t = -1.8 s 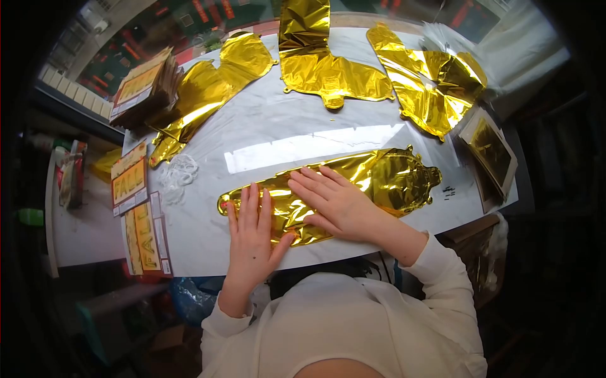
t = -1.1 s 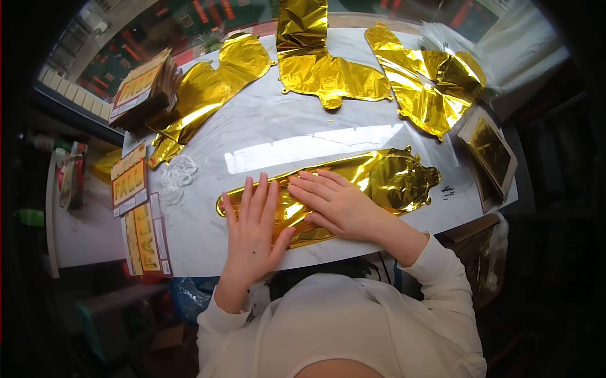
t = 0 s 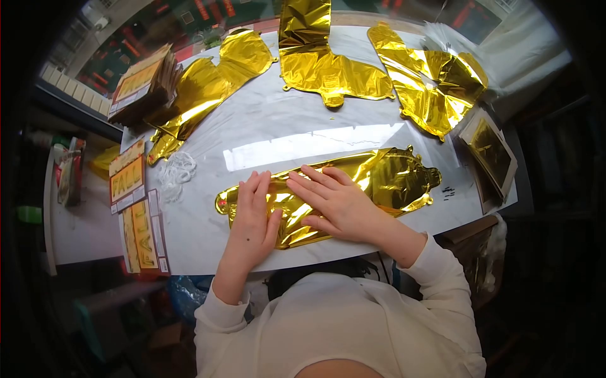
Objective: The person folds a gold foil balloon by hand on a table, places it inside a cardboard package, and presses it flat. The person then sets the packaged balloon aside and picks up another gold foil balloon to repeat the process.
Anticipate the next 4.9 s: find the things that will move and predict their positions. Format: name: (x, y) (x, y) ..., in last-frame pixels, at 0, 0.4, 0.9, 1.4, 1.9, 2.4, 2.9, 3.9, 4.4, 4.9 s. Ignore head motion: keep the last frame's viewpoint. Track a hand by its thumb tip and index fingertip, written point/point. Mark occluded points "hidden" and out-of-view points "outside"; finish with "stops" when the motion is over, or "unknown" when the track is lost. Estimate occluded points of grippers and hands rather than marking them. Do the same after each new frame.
left hand: (278, 212)/(268, 173) (276, 215)/(268, 175) (283, 245)/(275, 195) (278, 227)/(272, 183) (278, 224)/(284, 184) unknown
right hand: (302, 222)/(291, 182) (303, 218)/(291, 183) (304, 220)/(291, 184) (304, 219)/(292, 186) (304, 219)/(293, 182) (374, 178)/(374, 148) (334, 213)/(335, 187) (343, 204)/(339, 191) stops

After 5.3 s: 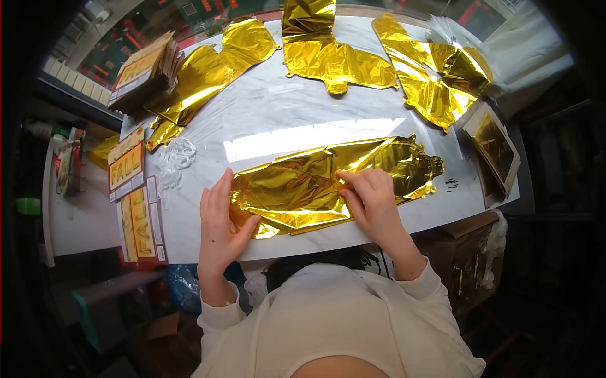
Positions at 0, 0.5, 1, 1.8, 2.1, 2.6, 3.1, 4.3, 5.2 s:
left hand: (256, 220)/(231, 173) (256, 217)/(236, 174) (257, 219)/(241, 178) (253, 212)/(240, 172) (254, 211)/(240, 169) (250, 206)/(241, 165) (274, 209)/(280, 166) unknown
right hand: (345, 191)/(341, 175) (344, 192)/(340, 174) (291, 204)/(284, 163) unknown

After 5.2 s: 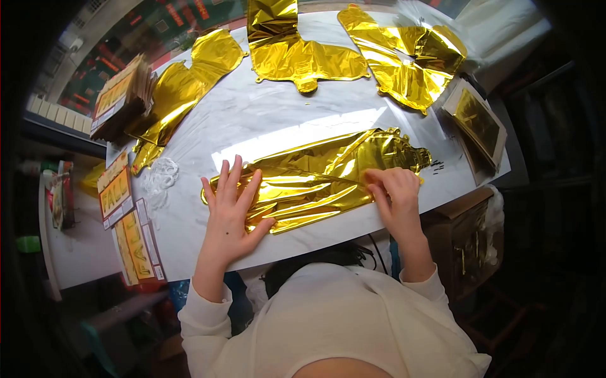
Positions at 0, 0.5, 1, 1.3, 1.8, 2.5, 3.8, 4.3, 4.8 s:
folded gold foil balloon: (317, 180) (318, 180) (319, 180) (318, 180) (316, 181) (305, 181) (311, 182) stops
left hand: (269, 219)/(260, 173) (266, 216)/(258, 171) (257, 208)/(246, 165) (266, 214)/(248, 165) (271, 216)/(237, 162) (273, 217)/(230, 161) (244, 211)/(242, 209) (224, 220)/(226, 207) (235, 195)/(233, 178)
right hand: (372, 185)/(372, 174) (376, 187)/(373, 174) (332, 199)/(328, 178) (332, 196)/(329, 174) (273, 170)/(269, 154) (290, 181)/(274, 170) (292, 198)/(284, 189) (293, 196)/(283, 187) (290, 194)/(279, 181)

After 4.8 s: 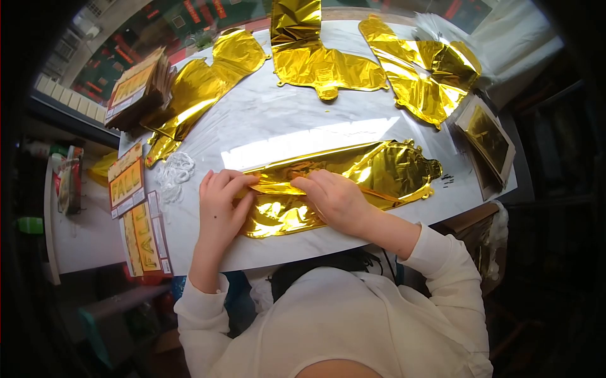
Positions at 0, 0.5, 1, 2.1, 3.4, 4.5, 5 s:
left hand: (251, 195)/(251, 178) (238, 189)/(242, 181) (247, 203)/(256, 186) (283, 218)/(294, 194) (286, 221)/(286, 191) (292, 232)/(284, 193) (293, 231)/(284, 192)
right hand: (307, 198)/(297, 184) (306, 202)/(296, 192) (305, 203)/(288, 187) (348, 204)/(338, 188) (299, 208)/(285, 182) (359, 223)/(369, 173) (269, 200)/(282, 150)

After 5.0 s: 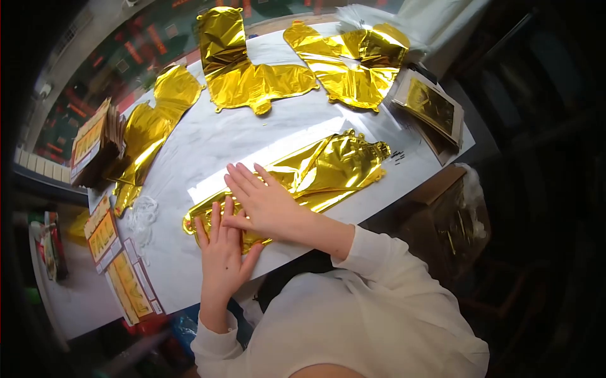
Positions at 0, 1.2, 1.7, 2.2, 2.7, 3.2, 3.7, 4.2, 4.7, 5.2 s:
FALL printed cardboard card: (131, 283) (131, 283) (143, 294) (120, 314) (273, 200) (275, 190) (276, 203) (310, 191) stops
left hand: (259, 243)/(240, 210) (181, 263)/(162, 240) (170, 328)/(153, 310) (136, 348)/(120, 336) (239, 263)/(248, 223) (244, 230)/(221, 197) (242, 231)/(222, 197) (246, 231)/(227, 198) (246, 231)/(227, 198) (191, 241)/(178, 229)

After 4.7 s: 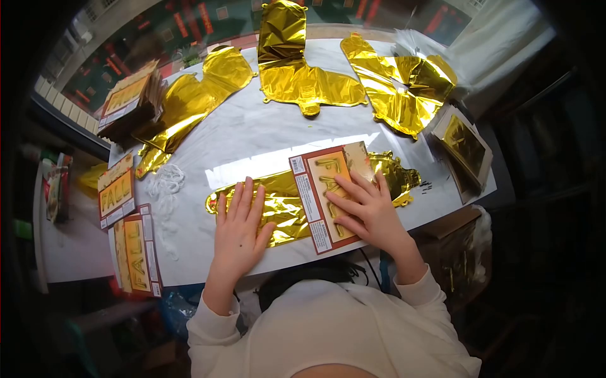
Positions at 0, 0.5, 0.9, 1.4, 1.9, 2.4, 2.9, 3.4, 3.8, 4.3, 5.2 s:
folded gold foil balloon: (315, 199) (315, 199) (316, 200) (317, 198) (351, 182) (352, 188) (356, 189) (358, 187) (363, 187) stops
FALL printed cardboard card: (338, 198) (341, 195) (344, 194) (344, 195) (344, 196) (345, 194) (346, 193) (364, 236) (446, 226) (316, 212) (323, 194)
left hand: (270, 224)/(259, 188) (212, 220)/(201, 205) (228, 218)/(199, 203) (222, 215)/(208, 206) (377, 182)/(367, 139) (309, 202)/(293, 170) (318, 203)/(309, 168) (321, 203)/(316, 169) (324, 203)/(316, 169) (290, 190)/(314, 177) (294, 186)/(313, 174)

